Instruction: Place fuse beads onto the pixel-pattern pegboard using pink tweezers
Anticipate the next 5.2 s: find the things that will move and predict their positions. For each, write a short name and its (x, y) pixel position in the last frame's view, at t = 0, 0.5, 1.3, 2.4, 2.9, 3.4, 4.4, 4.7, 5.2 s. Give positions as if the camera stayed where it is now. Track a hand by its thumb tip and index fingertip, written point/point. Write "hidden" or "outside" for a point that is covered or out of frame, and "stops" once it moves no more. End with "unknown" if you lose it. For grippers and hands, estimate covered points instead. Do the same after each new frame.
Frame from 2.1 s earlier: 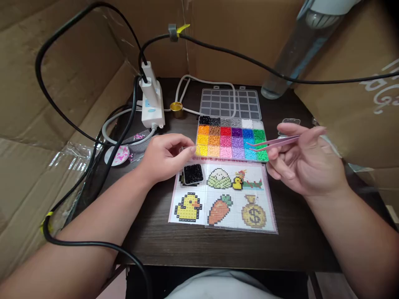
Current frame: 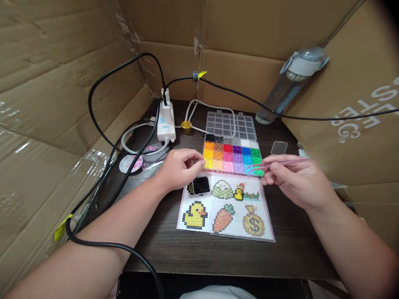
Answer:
pink tweezers: (279, 164) (265, 177) (269, 180) (266, 180) (267, 179) (238, 182) (228, 204) (228, 205) (225, 210)
left hand: (202, 163)/(203, 165) (205, 166)/(206, 168) (209, 166)/(207, 168) (209, 168)/(207, 169) (207, 169)/(207, 170) (207, 170)/(207, 172) stops
right hand: (270, 166)/(263, 162) (262, 177)/(258, 174) (258, 182)/(253, 184) (253, 181)/(250, 184) (259, 179)/(256, 179) (227, 182)/(223, 183) (219, 207)/(210, 208) (220, 206)/(211, 207) (218, 210)/(206, 211)

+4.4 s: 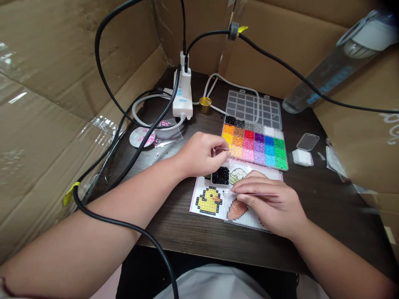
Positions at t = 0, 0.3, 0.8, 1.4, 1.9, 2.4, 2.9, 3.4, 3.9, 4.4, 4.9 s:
pink tweezers: (252, 194) (252, 194) (249, 199) (249, 199) (277, 177) (304, 178) (301, 180) (296, 181) (294, 181) (293, 182) (297, 182)
right hand: (239, 195)/(231, 195) (241, 194)/(232, 194) (238, 198)/(227, 197) (237, 199)/(227, 198) (255, 177)/(252, 172) (294, 177)/(287, 176) (285, 176)/(279, 181) (281, 179)/(278, 177) (280, 177)/(276, 176) (278, 178)/(276, 175) (282, 178)/(279, 175)

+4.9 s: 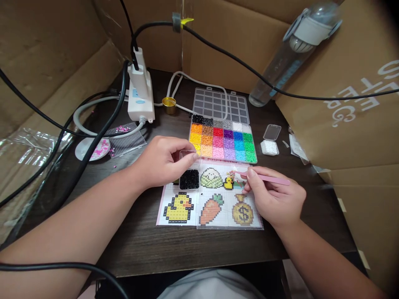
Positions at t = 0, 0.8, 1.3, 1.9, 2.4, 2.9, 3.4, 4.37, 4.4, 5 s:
pink tweezers: (261, 177) (222, 173) (235, 206) (230, 203) (229, 203) (229, 201) (223, 190) (260, 178) stops
left hand: (196, 157)/(193, 160) (195, 159)/(193, 162) (193, 157)/(194, 161) (193, 158)/(194, 161) (194, 158)/(194, 161) (193, 159)/(194, 162) (193, 159)/(194, 162) (196, 151)/(186, 164) stops
right hand: (248, 175)/(245, 172) (206, 169)/(205, 181) (221, 204)/(212, 200) (216, 203)/(209, 202) (218, 202)/(211, 202) (217, 200)/(209, 201) (210, 190)/(201, 188) (247, 176)/(241, 176) stops

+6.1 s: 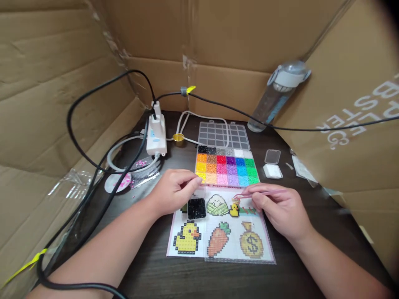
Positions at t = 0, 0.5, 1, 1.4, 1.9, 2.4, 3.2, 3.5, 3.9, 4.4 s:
pink tweezers: (261, 194) (259, 196) (257, 197) (257, 197) (258, 196) (220, 206) (260, 203) (259, 202) (260, 202) (238, 204)
right hand: (250, 193)/(245, 196) (247, 197)/(241, 201) (246, 198)/(240, 203) (245, 198)/(240, 203) (248, 195)/(243, 201) (209, 207)/(204, 211) (249, 204)/(243, 206) (249, 204)/(243, 206) (248, 204)/(242, 206) (227, 203)/(222, 205)

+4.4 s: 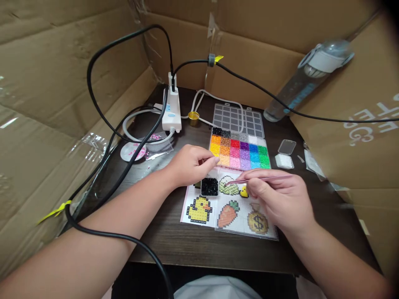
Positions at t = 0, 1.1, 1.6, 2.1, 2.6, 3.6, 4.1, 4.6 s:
pink tweezers: (257, 180) (274, 183) (273, 183) (273, 184) (273, 184) (280, 183) (261, 176) (274, 181)
right hand: (245, 179)/(239, 180) (262, 184)/(257, 185) (260, 184)/(254, 187) (261, 185)/(255, 186) (261, 185)/(254, 187) (267, 182)/(263, 183) (250, 176)/(245, 176) (262, 181)/(257, 180)

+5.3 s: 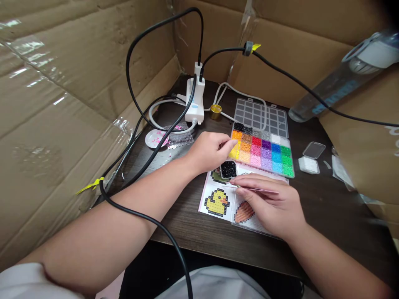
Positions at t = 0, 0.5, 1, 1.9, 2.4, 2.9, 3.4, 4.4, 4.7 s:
pink tweezers: (254, 189) (249, 188) (247, 188) (245, 189) (245, 189) (248, 188) (263, 177) (317, 186) (305, 184)
right hand: (239, 189)/(231, 186) (235, 186)/(226, 184) (234, 186)/(225, 184) (231, 188)/(224, 184) (231, 187)/(223, 185) (236, 187)/(228, 184) (247, 176)/(245, 171) (305, 186)/(302, 185) (290, 182)/(286, 183)

